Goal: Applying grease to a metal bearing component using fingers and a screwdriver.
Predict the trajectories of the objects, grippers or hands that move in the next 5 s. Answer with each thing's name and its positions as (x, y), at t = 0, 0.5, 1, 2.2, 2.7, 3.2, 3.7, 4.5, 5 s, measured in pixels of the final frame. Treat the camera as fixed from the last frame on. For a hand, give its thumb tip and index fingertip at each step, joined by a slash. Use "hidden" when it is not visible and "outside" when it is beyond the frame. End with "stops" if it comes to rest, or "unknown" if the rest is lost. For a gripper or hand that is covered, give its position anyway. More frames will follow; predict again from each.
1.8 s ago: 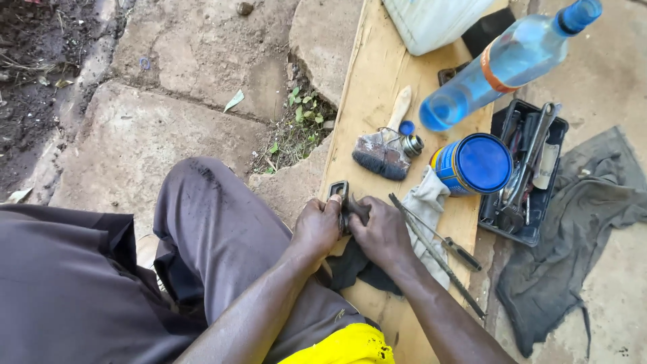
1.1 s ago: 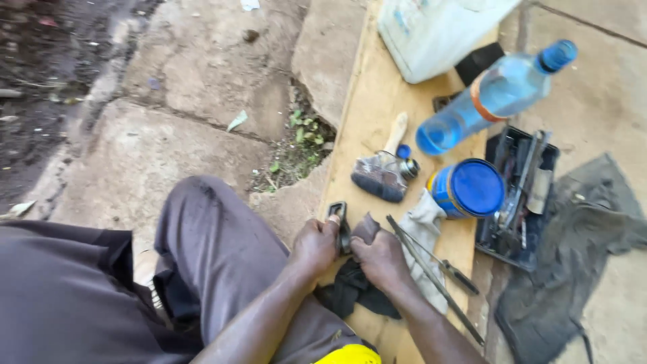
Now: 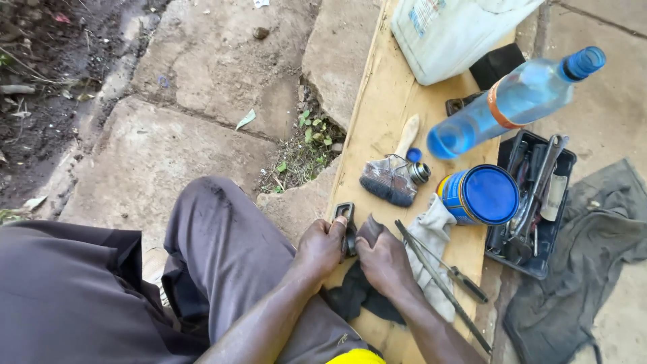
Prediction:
ring-shaped metal bearing housing: (348, 230) (346, 227) (347, 227) (350, 223) (365, 221) (363, 220) (350, 225) (354, 242) (330, 241)
folded piece of sandpaper: (370, 230) (370, 226) (371, 230) (371, 223) (383, 233) (390, 229) (385, 251) (393, 235) (381, 257)
left hand: (346, 224)/(339, 247) (347, 219)/(339, 243) (347, 221)/(340, 244) (347, 220)/(339, 239) (362, 233)/(348, 239) (360, 231)/(346, 236) (341, 217)/(333, 233) (340, 220)/(349, 233) (303, 214)/(338, 215)
right hand: (357, 240)/(366, 241) (358, 237)/(365, 246) (359, 239)/(372, 239) (356, 244)/(363, 252) (368, 241)/(363, 254) (378, 236)/(378, 240) (387, 254)/(386, 270) (393, 242)/(389, 226) (372, 266)/(393, 243)

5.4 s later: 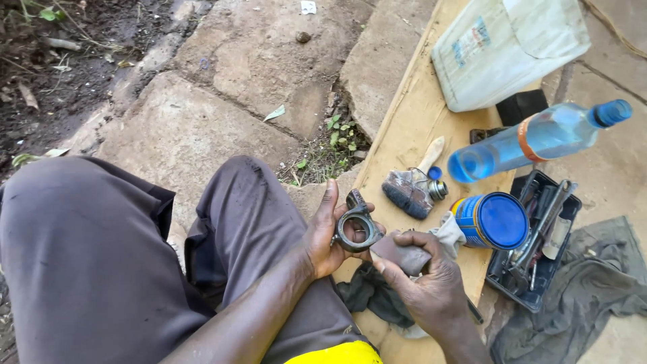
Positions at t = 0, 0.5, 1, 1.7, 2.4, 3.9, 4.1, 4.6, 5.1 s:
ring-shaped metal bearing housing: (356, 224) (356, 223) (361, 236) (360, 242) (356, 236) (370, 235) (369, 233) (366, 229) (371, 226)
folded piece of sandpaper: (399, 254) (389, 264) (395, 229) (379, 238) (373, 233) (386, 241) (384, 242) (375, 235) (376, 238)
left hand: (324, 182)/(372, 207) (326, 182)/(368, 208) (349, 199)/(365, 215) (351, 212)/(361, 223) (349, 207)/(353, 217) (376, 212)/(369, 216) (374, 211)/(368, 213) (366, 204)/(359, 211) (372, 205)/(369, 213)
right hand: (383, 270)/(399, 243) (374, 279)/(388, 248) (380, 233)/(383, 229) (367, 240)/(367, 227) (366, 239)/(364, 230) (366, 249)/(369, 259) (366, 243)/(365, 262) (365, 239)/(365, 238) (367, 243)/(370, 242)

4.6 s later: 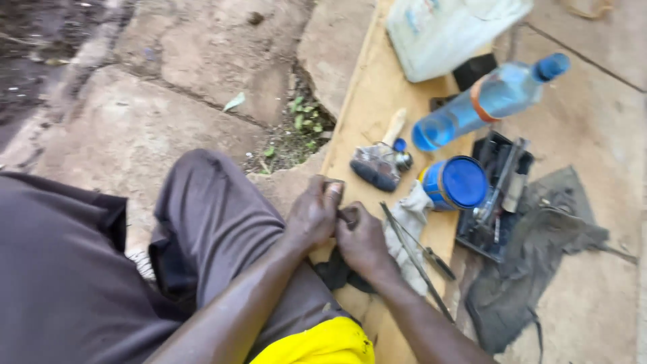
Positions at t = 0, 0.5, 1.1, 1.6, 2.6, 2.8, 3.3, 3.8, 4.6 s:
ring-shaped metal bearing housing: (339, 210) (343, 207) (338, 205) (336, 203) (343, 206) (355, 206) (334, 212) (333, 214) (339, 213)
folded piece of sandpaper: (349, 215) (350, 219) (342, 221) (339, 221) (347, 216) (355, 225) (401, 246) (393, 246) (374, 234)
left hand: (336, 186)/(331, 194) (341, 186)/(340, 194) (335, 181)/(334, 190) (334, 180)/(332, 189) (339, 187)/(336, 189) (352, 194)/(350, 193) (323, 175)/(341, 184) (306, 166)/(345, 183) (324, 193)/(310, 196)
right hand: (339, 221)/(340, 219) (342, 224)/(345, 222) (341, 217)/(338, 211) (338, 218)/(337, 213) (340, 219)/(347, 219) (339, 229)/(335, 230) (398, 239)/(382, 234) (382, 250)/(380, 232) (359, 230)/(352, 230)

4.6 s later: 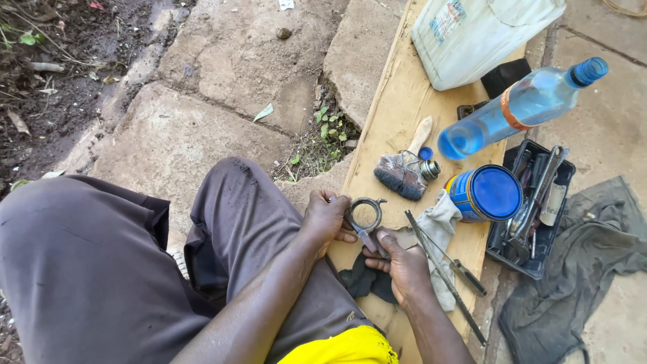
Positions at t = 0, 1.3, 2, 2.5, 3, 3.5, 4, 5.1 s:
folded piece of sandpaper: (397, 240) (378, 218) (374, 209) (367, 217) (371, 215) (383, 271) stops
dark-handled screwdriver: (455, 265) (455, 265) (455, 265) (455, 265) (455, 265) (458, 259) (454, 252) (448, 250)
left hand: (347, 198)/(333, 200) (349, 188)/(339, 189) (358, 232)/(348, 177) (354, 234)/(354, 180) (359, 232)/(356, 178) (364, 233)/(365, 178) stops
right hand: (381, 235)/(375, 235) (370, 223)/(376, 230) (369, 215)/(376, 226) (373, 225)/(374, 218) (372, 218)/(371, 215) (465, 269)/(468, 248) (461, 263)/(468, 254) (384, 217)/(379, 206)

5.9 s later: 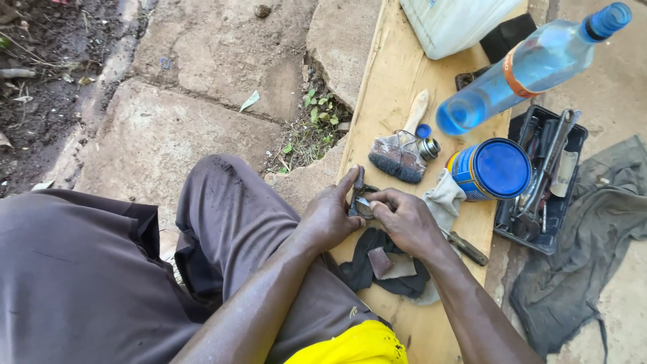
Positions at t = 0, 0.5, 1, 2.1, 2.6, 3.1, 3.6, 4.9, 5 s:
long thin hacksaw blade: (441, 234) (441, 249) (442, 264) (456, 235) (458, 214) (465, 219) (462, 215) (466, 212) (467, 204)
left hand: (361, 223)/(355, 167) (364, 221)/(357, 166) (365, 222)/(360, 167) (363, 218)/(360, 166) (363, 218)/(362, 170) (365, 218)/(365, 171) stops
right hand: (375, 209)/(368, 200) (385, 197)/(379, 192) (376, 200)/(376, 194) (374, 196)/(370, 190) (375, 211)/(378, 209) (374, 208)/(377, 208) (377, 205)/(374, 206) stops

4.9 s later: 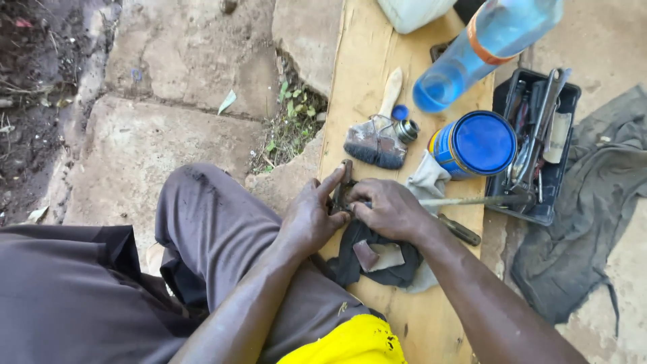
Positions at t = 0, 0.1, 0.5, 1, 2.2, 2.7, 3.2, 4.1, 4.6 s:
long thin hacksaw blade: (444, 202) (444, 194) (437, 219) (443, 256) (360, 198) (351, 195) (345, 198) (350, 198) (447, 242)
right hand: (354, 208)/(355, 207) (354, 204)/(354, 204) (349, 200)/(345, 201) (349, 203)/(345, 198) (363, 201)/(362, 191) (356, 196)/(355, 193) (347, 201)/(345, 198) (355, 201)/(351, 196) (356, 212)/(354, 207)

